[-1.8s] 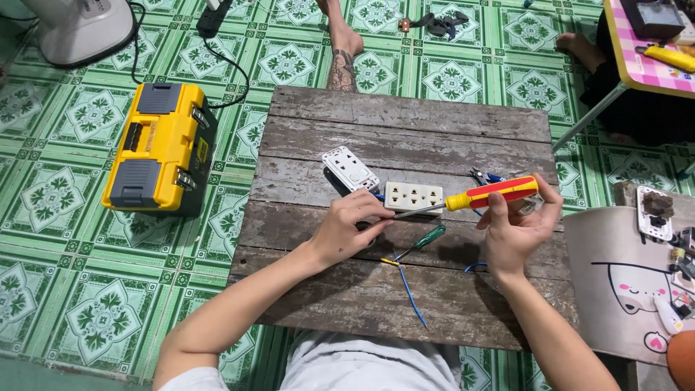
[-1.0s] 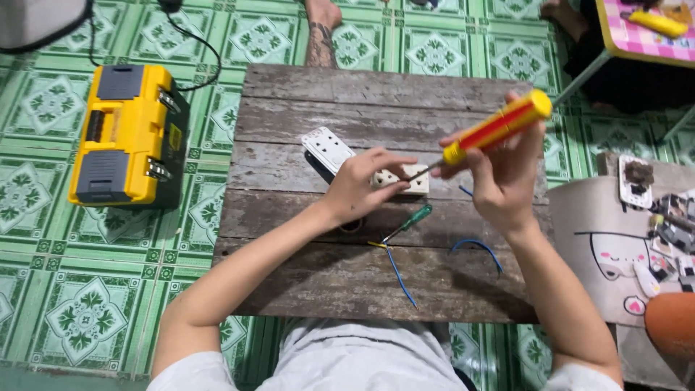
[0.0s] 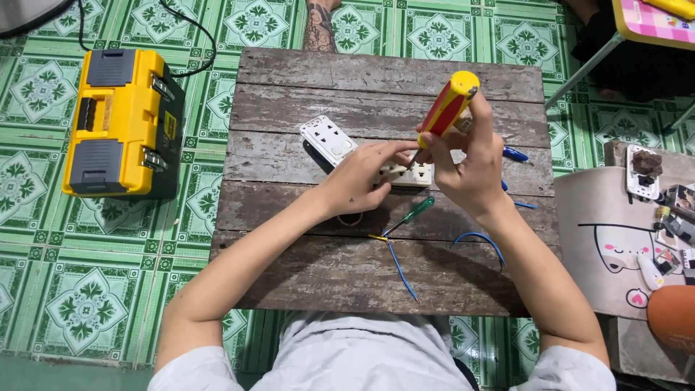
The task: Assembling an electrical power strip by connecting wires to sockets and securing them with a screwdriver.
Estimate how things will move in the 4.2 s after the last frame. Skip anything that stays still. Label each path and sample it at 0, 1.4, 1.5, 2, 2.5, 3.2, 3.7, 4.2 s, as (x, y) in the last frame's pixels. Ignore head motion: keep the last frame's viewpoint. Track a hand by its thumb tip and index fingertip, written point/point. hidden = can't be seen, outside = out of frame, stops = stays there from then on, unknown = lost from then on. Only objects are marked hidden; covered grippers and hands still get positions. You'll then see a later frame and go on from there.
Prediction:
yellow and red screwdriver: (443, 115) (444, 118) (449, 113) (450, 125) (460, 128) (443, 130) (459, 131) (440, 129)
left hand: (387, 181)/(416, 145) (416, 165)/(420, 152) stops
right hand: (428, 129)/(465, 79) (421, 146)/(418, 139) (423, 144)/(419, 138) (422, 152)/(428, 145) (422, 156)/(421, 147) (421, 157)/(417, 147) (413, 158)/(416, 144) (414, 157)/(418, 147)

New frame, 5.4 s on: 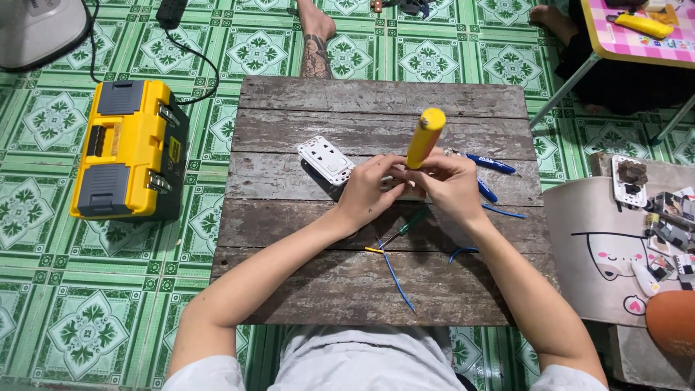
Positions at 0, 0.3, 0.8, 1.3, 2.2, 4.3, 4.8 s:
yellow and red screwdriver: (422, 143) (418, 152) (441, 142) (440, 146) (429, 147) (471, 146) (469, 146)
right hand: (406, 173)/(408, 165) (404, 175)/(406, 169) (412, 174)/(413, 168) (412, 176)/(410, 169) (406, 176)/(407, 171) (468, 191)/(473, 157) (465, 189)/(472, 154)

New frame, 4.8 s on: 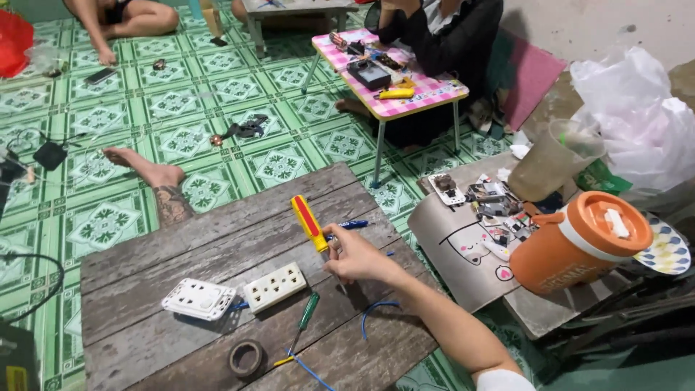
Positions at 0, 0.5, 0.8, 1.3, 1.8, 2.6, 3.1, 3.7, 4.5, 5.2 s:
yellow and red screwdriver: (314, 230) (314, 218) (335, 230) (331, 231) stops
small green screwdriver: (303, 321) (303, 321) (303, 321) (303, 321) (303, 321) (314, 327) (316, 326) (321, 330) (321, 333) (315, 326)
blue wire piece: (314, 375) (314, 375) (314, 375) (314, 375) (324, 367) (327, 356) (335, 335) (336, 340) stops
right hand: (327, 267)/(320, 235) (318, 254)/(319, 218) (319, 258)/(314, 226) (318, 256)/(316, 239) stops

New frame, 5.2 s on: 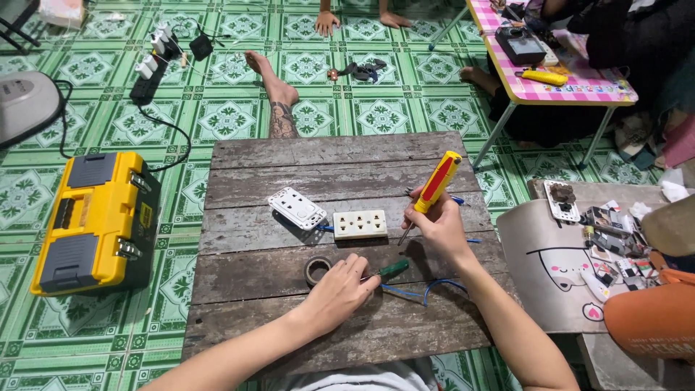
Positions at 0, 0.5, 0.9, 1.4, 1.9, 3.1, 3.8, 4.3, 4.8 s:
yellow and red screwdriver: (432, 190) (430, 191) (428, 192) (410, 203) (400, 215) stops
small green screwdriver: (386, 272) (387, 271) (389, 273) (392, 277) (395, 277) (366, 295) stops
short yellow wire piece: hidden hidden hidden hidden hidden (356, 278) (359, 262) (357, 251) (360, 264)
left hand: (365, 286)/(370, 276) (365, 286)/(370, 275) (368, 289)/(375, 277) (376, 294)/(383, 284) (373, 292)/(384, 282) (359, 263)/(354, 260) (362, 264)/(360, 252) (356, 262)/(353, 248) (357, 263)/(353, 252)
right hand: (408, 213)/(412, 195) (407, 214)/(411, 197) (407, 215)/(409, 198) (408, 223)/(408, 213) (403, 234)/(411, 214) (362, 267)/(360, 259) (364, 266)/(363, 265) (369, 254)/(366, 251) (366, 252)/(365, 251)

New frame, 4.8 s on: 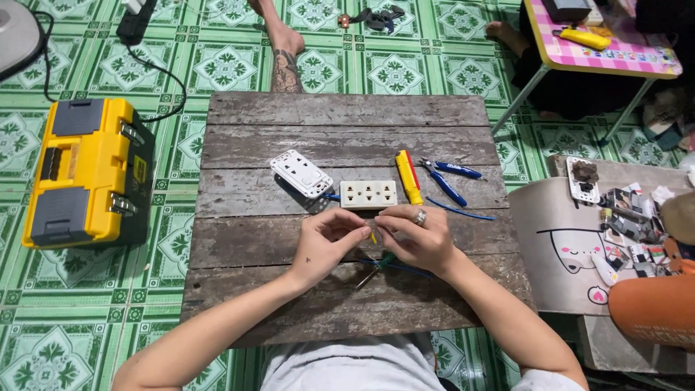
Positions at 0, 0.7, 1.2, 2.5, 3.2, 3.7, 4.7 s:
short yellow wire piece: (372, 236) (360, 231) hidden hidden hidden (366, 223) (362, 225)
left hand: (369, 234)/(365, 222) (361, 221)/(362, 217) (362, 224)/(365, 217) (362, 226)/(366, 226) (367, 229)/(368, 205) (365, 227)/(367, 213) (366, 230)/(360, 214)
right hand: (380, 224)/(379, 222) (371, 238)/(367, 230) (372, 227)/(370, 224) (372, 236)/(371, 233) (377, 229)/(372, 226) (382, 225)/(378, 224) (376, 229)/(372, 228)

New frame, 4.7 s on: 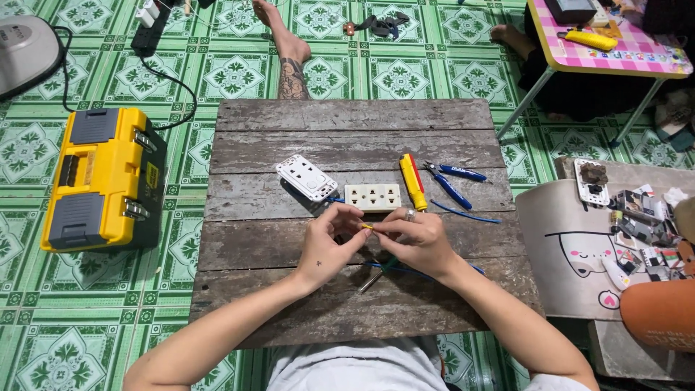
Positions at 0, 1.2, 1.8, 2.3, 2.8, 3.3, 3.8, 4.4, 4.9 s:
short yellow wire piece: (366, 227) (380, 203) (389, 191) (392, 196) (387, 247) stops
left hand: (369, 232)/(363, 216) (364, 224)/(356, 205) (353, 218)/(359, 203) (352, 218)/(353, 189) (368, 222)/(364, 184) (369, 218)/(359, 187) (372, 219)/(365, 188) stops
right hand: (379, 231)/(375, 230) (393, 207)/(390, 205) (401, 196)/(397, 192) (401, 201)/(399, 197) (408, 198)/(413, 187) (408, 208)/(416, 175) stops

